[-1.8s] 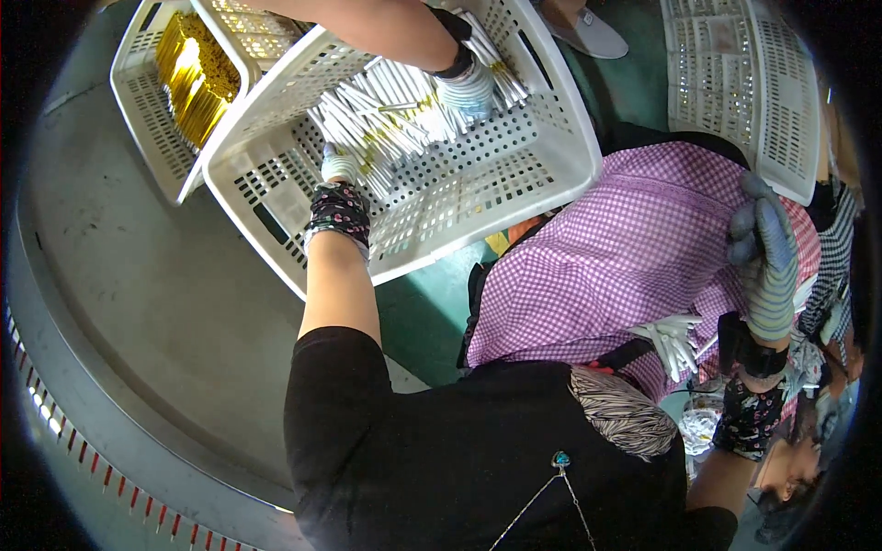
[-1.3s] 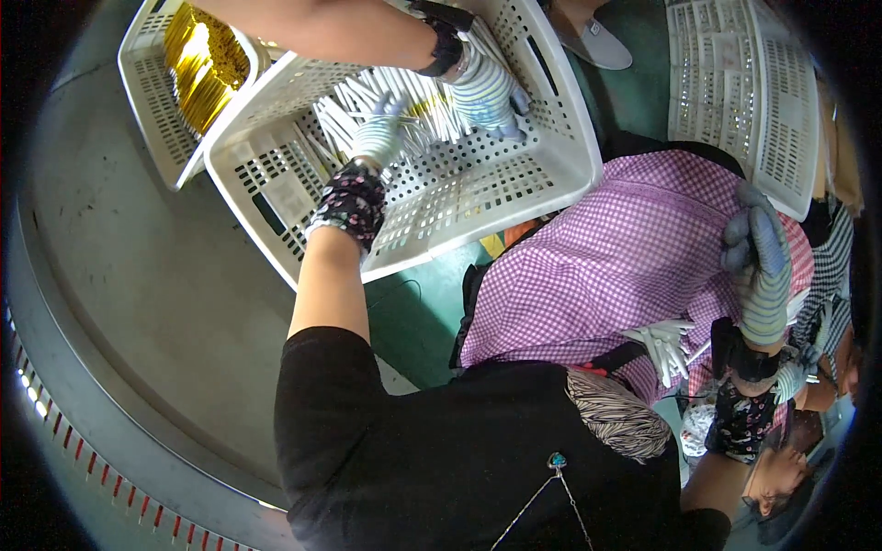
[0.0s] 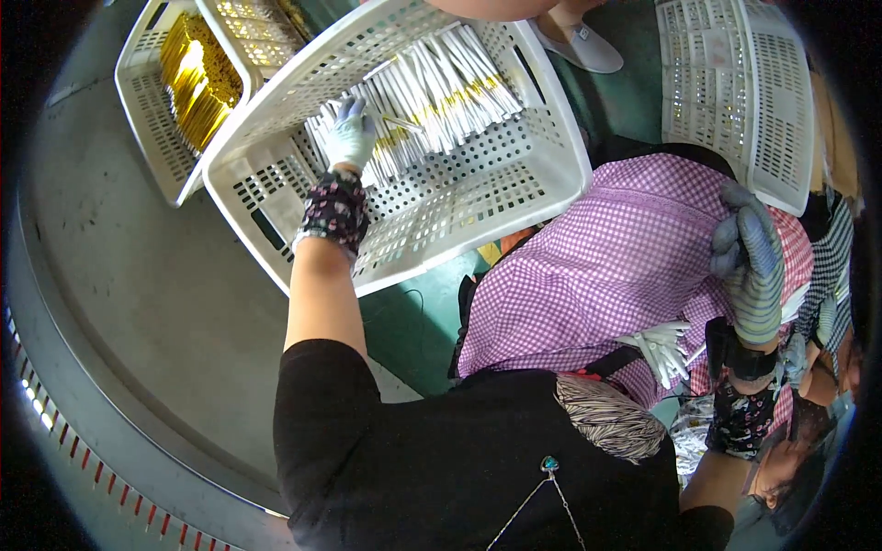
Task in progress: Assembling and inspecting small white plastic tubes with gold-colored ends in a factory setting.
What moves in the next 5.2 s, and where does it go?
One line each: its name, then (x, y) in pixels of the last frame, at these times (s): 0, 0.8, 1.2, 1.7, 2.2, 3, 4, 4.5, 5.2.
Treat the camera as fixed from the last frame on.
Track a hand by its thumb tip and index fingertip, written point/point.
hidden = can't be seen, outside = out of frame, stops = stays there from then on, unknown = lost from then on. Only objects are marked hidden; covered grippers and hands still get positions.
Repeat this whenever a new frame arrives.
pile of assembled white tubes with gold bands: (416, 105) (414, 120) (409, 112) (419, 111) (387, 120) (376, 121) (407, 129) (409, 123) (415, 115)
left hand: (364, 118)/(358, 101) (363, 124)/(344, 119) (391, 143)/(389, 158) (382, 122)/(372, 111) (416, 174)/(418, 164) (412, 133)/(387, 126) (407, 177)/(409, 170) (369, 175)/(366, 161) (467, 154)/(474, 140)

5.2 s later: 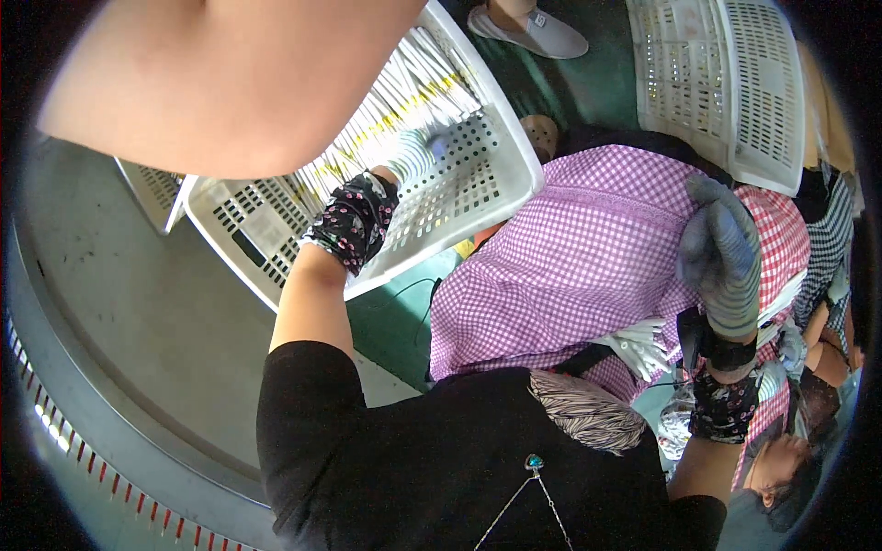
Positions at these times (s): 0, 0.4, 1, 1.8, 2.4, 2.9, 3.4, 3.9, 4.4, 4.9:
pile of assembled white tubes with gold bands: (389, 117) (399, 112) (382, 129) (392, 131) (392, 131) (376, 139) (378, 126) (429, 117) (380, 121) (372, 126)
left hand: (441, 152)/(448, 137) (461, 100)/(446, 65) (444, 101)/(418, 72) (336, 235)/(337, 230) (375, 208)/(377, 196) (422, 135)/(416, 109) (351, 159)/(334, 141) (372, 136)/(351, 117) (373, 140)/(371, 131) (379, 201)/(377, 178)

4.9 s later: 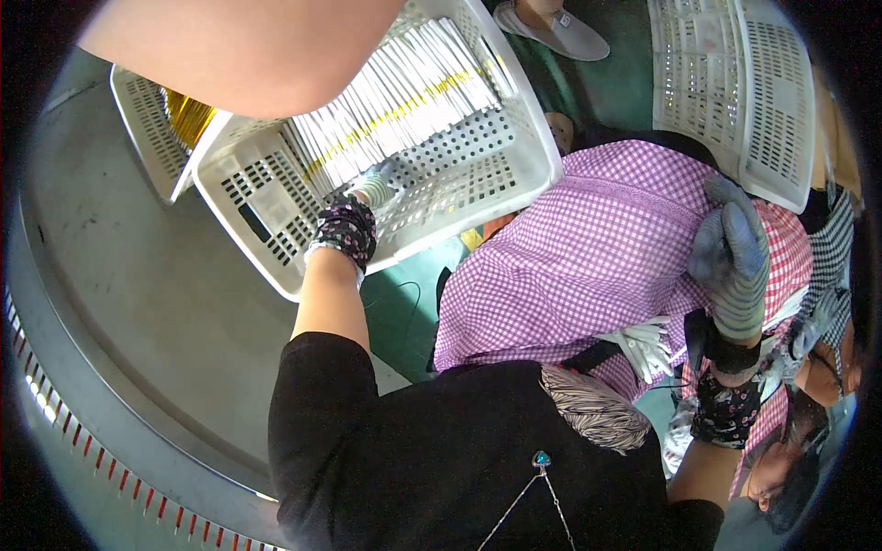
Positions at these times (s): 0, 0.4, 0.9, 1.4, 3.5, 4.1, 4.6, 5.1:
bunch of plain white tubes: (642, 346) (642, 346) (642, 346) (642, 346) (642, 346) (642, 346) (642, 346) (631, 326)
left hand: (386, 190)/(385, 167) (462, 157)/(473, 142) (458, 136)/(463, 131) (406, 166)/(405, 158) (445, 152)/(446, 153) (406, 156)/(405, 144) (514, 170)/(543, 148) (616, 342)/(634, 332)
right hand: (731, 203)/(697, 179) (730, 203)/(697, 178) (723, 203)/(692, 178) (730, 231)/(701, 194) (709, 227)/(684, 219) (712, 234)/(688, 222) (721, 334)/(722, 304) (632, 358)/(652, 341)

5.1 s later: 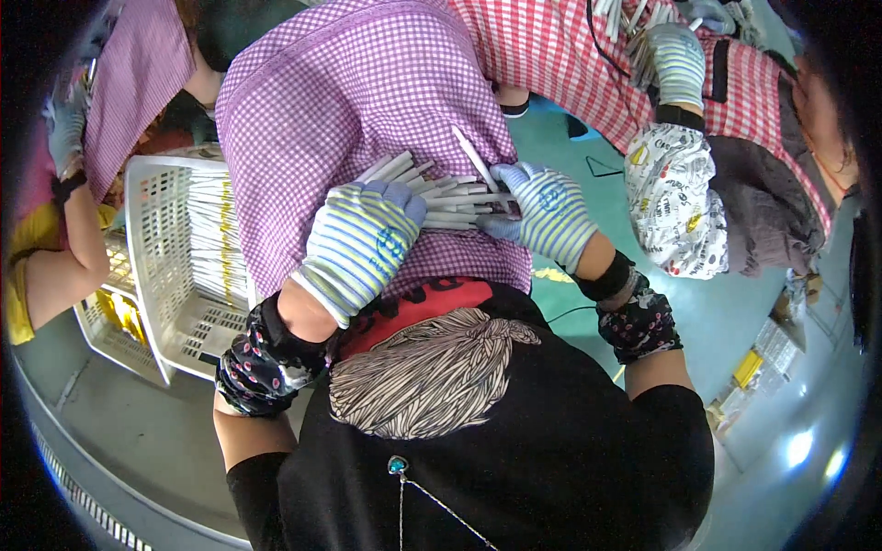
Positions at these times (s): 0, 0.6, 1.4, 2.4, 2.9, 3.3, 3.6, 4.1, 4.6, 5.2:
bunch of plain white tubes: (441, 197) (399, 201) (384, 192) (372, 136) stops
handful of clear gold-ended caps: hidden hidden hidden hidden hidden hidden (385, 31) (376, 45) outside (309, 154)
left hand: (404, 229)/(412, 203) (349, 250)/(355, 229) (329, 227)/(336, 186) outside (293, 16)/(299, 6) (295, 10)/(299, 5) (298, 10)/(301, 2) (297, 11)/(303, 6) outside (284, 10)/(283, 8)
right hand: (481, 221)/(502, 184) (471, 253)/(460, 222) (355, 140)/(337, 130) (344, 44)/(347, 31) outside (384, 6)/outside (387, 33)/(405, 29) (365, 50)/(365, 57) outside (332, 171)/(348, 159)

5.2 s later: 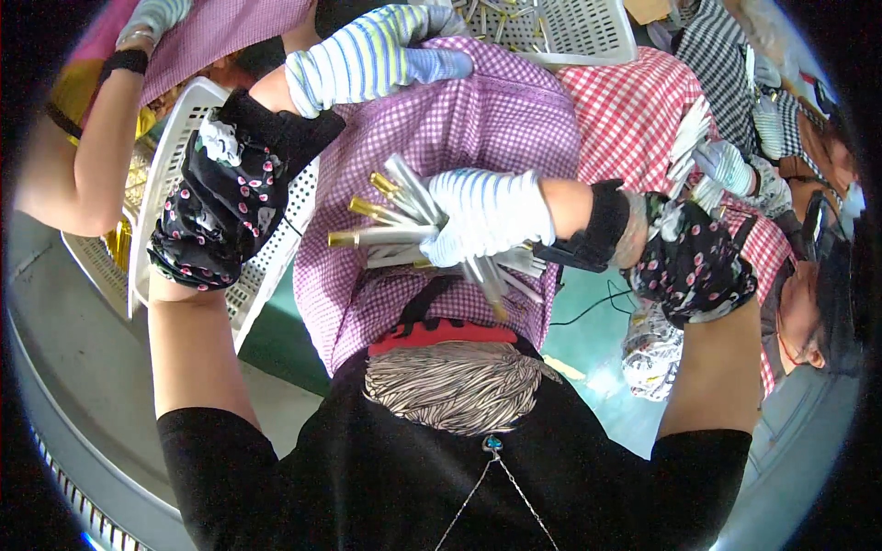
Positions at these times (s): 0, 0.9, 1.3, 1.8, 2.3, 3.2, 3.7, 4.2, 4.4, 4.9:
handful of clear gold-ended caps: (413, 220) (418, 246) stops
left hand: (464, 67)/(457, 57) (355, 113)/(362, 69) (323, 186)/(317, 166) (337, 232)/(355, 170) (331, 87)/(314, 98) (318, 119)/(314, 115) (398, 208)/(429, 173) (444, 144)/(464, 87) (451, 163)/(470, 135) (438, 136)/(440, 115)
right hand: (430, 249)/(446, 243) (478, 109)/(475, 29) (489, 98)/(482, 76) (526, 115)/(525, 93) (555, 189)/(546, 171) (543, 176)/(537, 153) (554, 146)/(555, 121) (547, 182)/(552, 157) (542, 206)/(539, 172) (494, 31)/(487, 29)

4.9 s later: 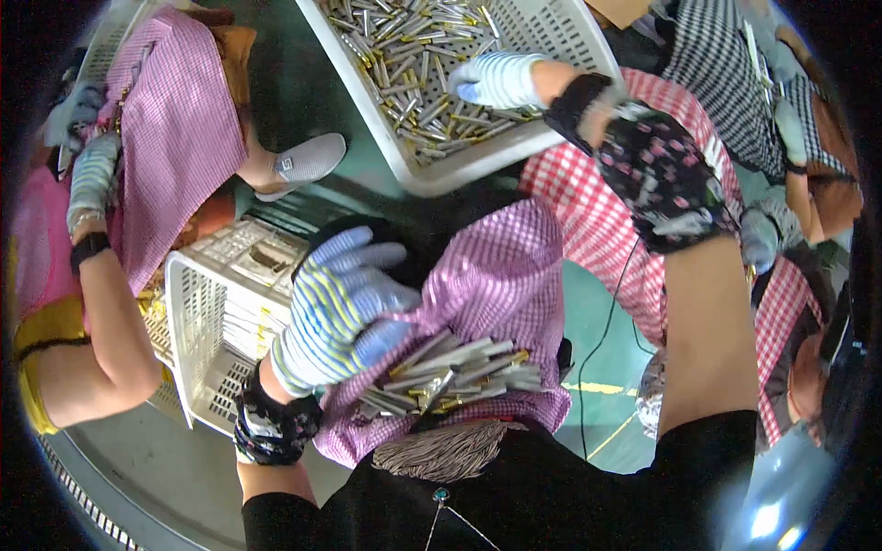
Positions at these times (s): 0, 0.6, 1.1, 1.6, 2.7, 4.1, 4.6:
handful of clear gold-ended caps: hidden (424, 127) (438, 143) (559, 137) (435, 375) stops
single white plastic tube: hidden hidden hidden hidden hidden (552, 487) (587, 369)
left hand: (410, 328)/(407, 302) (402, 320)/(409, 304) (408, 321)/(407, 300) (401, 311)/(401, 280) (404, 440)/(408, 421) (508, 482)/(494, 465) (495, 372)/(488, 355)
right hand: (458, 95)/(451, 89) (423, 138)/(408, 109) (455, 154)/(451, 144) (553, 245)/(531, 228) (549, 419)/(547, 405) (498, 502)/(488, 489) (579, 395)/(571, 370)

